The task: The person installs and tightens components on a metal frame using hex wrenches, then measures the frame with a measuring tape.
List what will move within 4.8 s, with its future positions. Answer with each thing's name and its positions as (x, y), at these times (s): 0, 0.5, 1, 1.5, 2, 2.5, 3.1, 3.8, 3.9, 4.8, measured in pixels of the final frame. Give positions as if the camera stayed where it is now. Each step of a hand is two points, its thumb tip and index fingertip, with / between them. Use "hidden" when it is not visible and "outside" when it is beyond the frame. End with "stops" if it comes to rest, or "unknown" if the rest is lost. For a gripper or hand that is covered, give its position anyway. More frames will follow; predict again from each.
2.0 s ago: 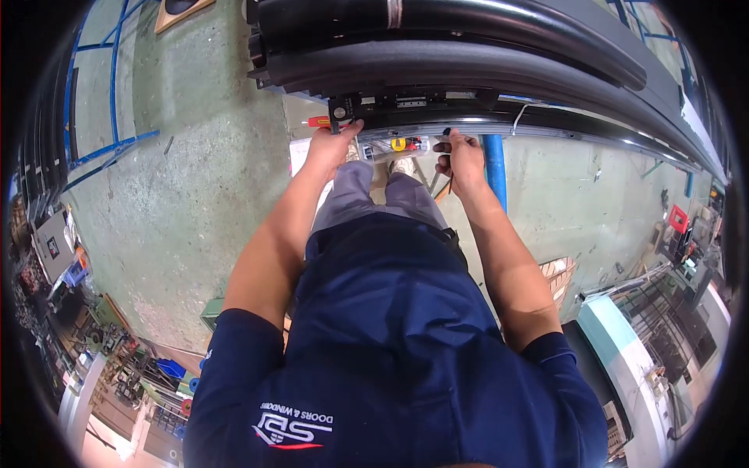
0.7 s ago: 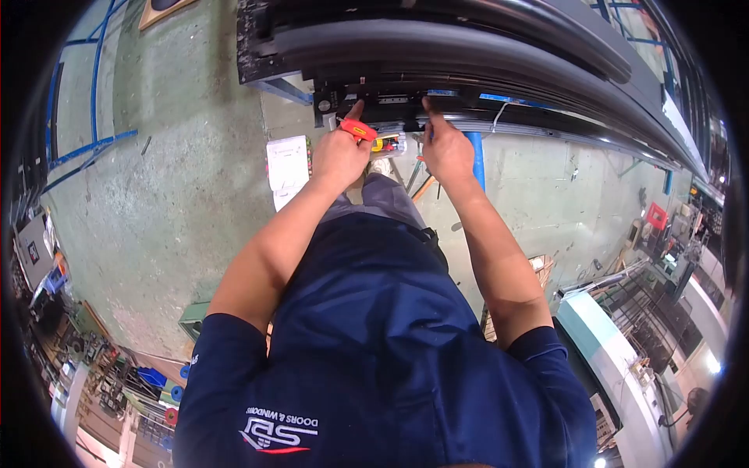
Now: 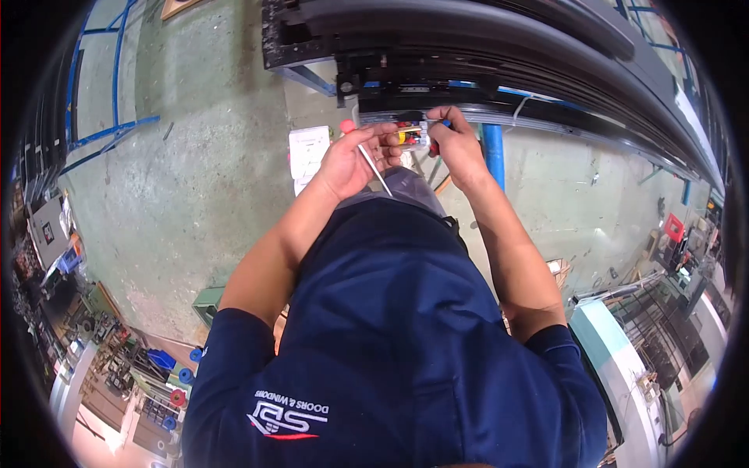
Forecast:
red T-handle hex wrench: (355, 137) (360, 138) (388, 135) (367, 120) (351, 114) (327, 114) (320, 109) (327, 99) (328, 98) (445, 125)
hex key set in blue and red holder: (438, 137) (510, 108) stops
left hand: (370, 129)/(394, 130) (380, 133)/(404, 121) (413, 140)/(425, 128) (389, 122)/(406, 115) (375, 116)/(396, 108) (349, 121)/(365, 110) (340, 118)/(356, 111) (351, 100)/(351, 103) (354, 101)/(351, 103) (381, 147)/(387, 148)
right hand: (429, 125)/(428, 115) (508, 102)/(517, 99) (443, 152)/(443, 150) (416, 154)/(416, 141) (394, 139)/(387, 132) (392, 95)/(395, 91) (390, 98)/(395, 90) (395, 103)/(386, 91) (394, 101)/(386, 89) (431, 159)/(421, 156)

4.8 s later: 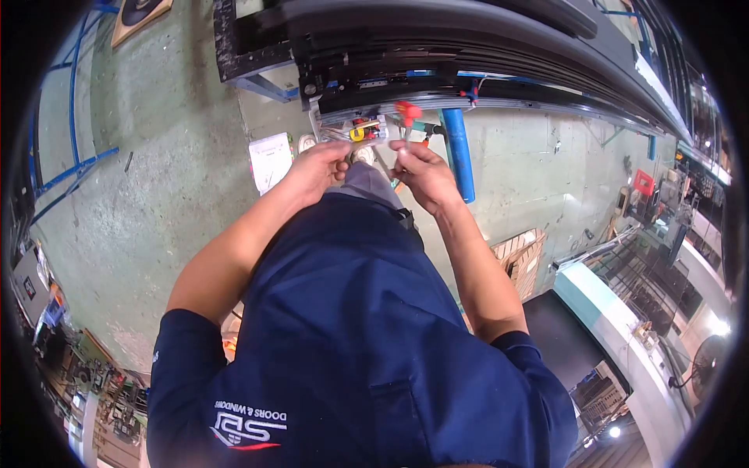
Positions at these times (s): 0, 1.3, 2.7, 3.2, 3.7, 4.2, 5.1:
red T-handle hex wrench: (407, 115) (433, 86) (474, 130) (467, 124) (473, 117) (462, 124) (464, 101)
left hand: (346, 146)/(351, 146) (354, 109)/(364, 121) (375, 118)/(374, 104) (384, 104)/(389, 98) (385, 103)/(393, 103) (387, 96)/(395, 101) (397, 89)/(399, 86)
right hand: (397, 150)/(387, 149) (401, 84)/(401, 82) (437, 112)/(428, 110) (419, 112)/(414, 113) (422, 108)/(415, 111) (416, 106)/(412, 107) (421, 87)/(417, 90)

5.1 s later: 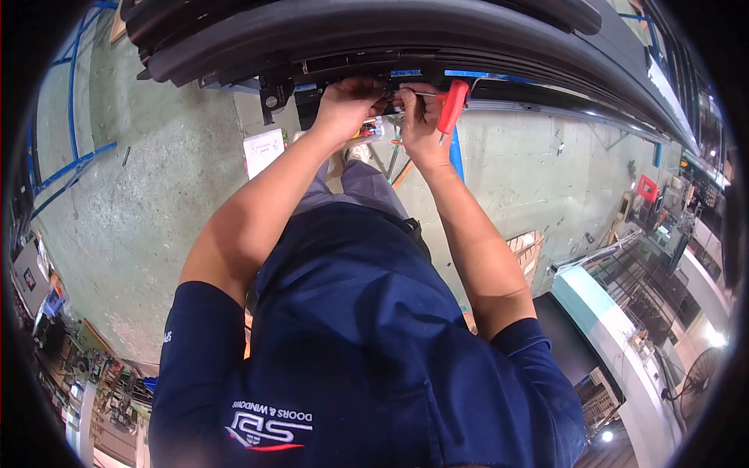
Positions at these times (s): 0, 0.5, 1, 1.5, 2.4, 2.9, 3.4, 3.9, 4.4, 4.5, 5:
red T-handle hex wrench: (452, 104) (454, 104) (437, 128) (434, 125) (428, 118) (428, 119) (423, 114) (417, 110) stops
left hand: (381, 91)/(383, 87) (378, 88)/(376, 81) (355, 128)/(351, 124) (371, 128)/(367, 117) (365, 134)/(365, 121) (364, 126)/(365, 115) (377, 93)/(378, 86) (377, 86)/(378, 81) stops
right hand: (404, 90)/(401, 92) (409, 92)/(407, 90) (407, 132)/(406, 134) (398, 112)/(396, 114) (395, 111)/(394, 114) (394, 113)/(392, 116) (390, 110)/(390, 112) stops

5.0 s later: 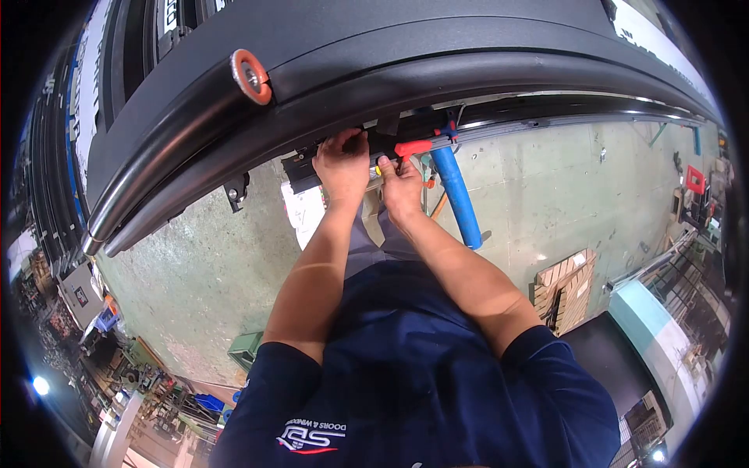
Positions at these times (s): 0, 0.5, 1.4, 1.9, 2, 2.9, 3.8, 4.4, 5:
red T-handle hex wrench: (413, 149) (413, 147) (412, 146) (413, 146) (413, 146) (422, 155) (415, 160) (411, 162) (415, 168)
left hand: (362, 134)/(357, 132) (360, 134)/(356, 133) (365, 134)/(358, 133) (365, 133)/(358, 132) (365, 134)/(358, 131) (323, 178)/(306, 165) (324, 179)/(302, 161) (310, 173)/(309, 167) (319, 178)/(304, 165)
right hand: (379, 157)/(381, 160) (379, 158)/(382, 159) (380, 155)/(383, 154) (381, 152)/(386, 163) (381, 153)/(385, 165) (388, 151)/(383, 142) (390, 148)/(390, 135) (385, 147)/(378, 132) (392, 155)/(384, 145)

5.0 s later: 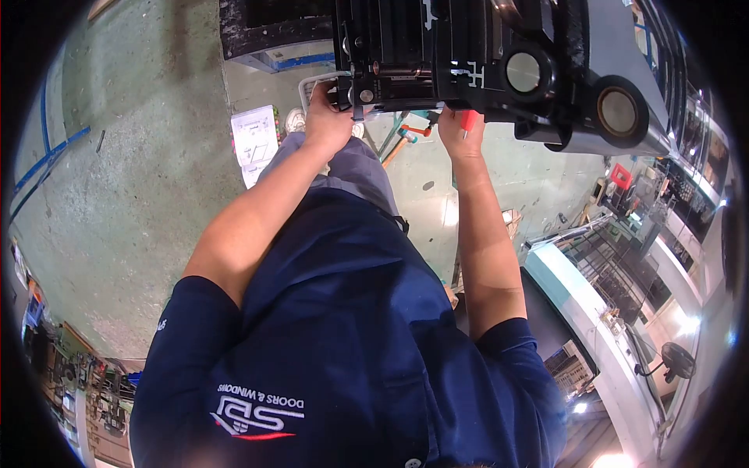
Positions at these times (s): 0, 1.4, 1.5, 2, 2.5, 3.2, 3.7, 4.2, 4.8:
red T-handle hex wrench: (467, 121) (421, 98) (426, 94) (439, 91) (441, 90) (442, 103) (447, 108) (446, 111) (432, 87)
left hand: (368, 106)/(343, 88) (367, 104)/(338, 86) (372, 100)/(341, 84) (368, 105)/(338, 87) (370, 101)/(338, 83) (377, 89)/(337, 71) (375, 85)/(341, 73) (377, 82)/(345, 74) (380, 83)/(348, 74)
right hand: (446, 103)/(441, 92) (386, 85)/(386, 78) (392, 83)/(393, 73) (391, 76)/(392, 70) (390, 76)/(392, 73) (393, 81)/(392, 78) (397, 80)/(395, 77) (402, 81)/(401, 79) (394, 79)/(393, 79)

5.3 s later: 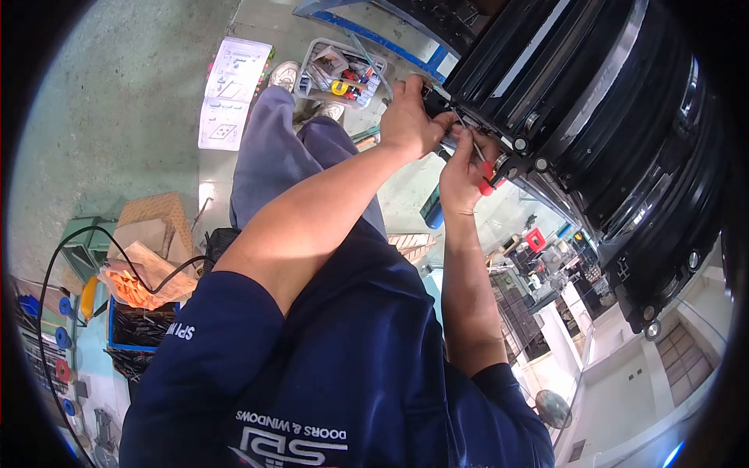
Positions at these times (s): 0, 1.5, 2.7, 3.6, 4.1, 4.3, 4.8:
red T-handle hex wrench: (489, 177) (511, 186) (494, 158) (494, 161) (488, 182) (498, 182) (502, 199)
right hand: (466, 130)/(466, 132) (481, 132)/(475, 128) (471, 120)/(469, 119) (473, 118)/(473, 122) (462, 121)/(458, 127) (471, 122)/(467, 132) (479, 160)/(476, 156)

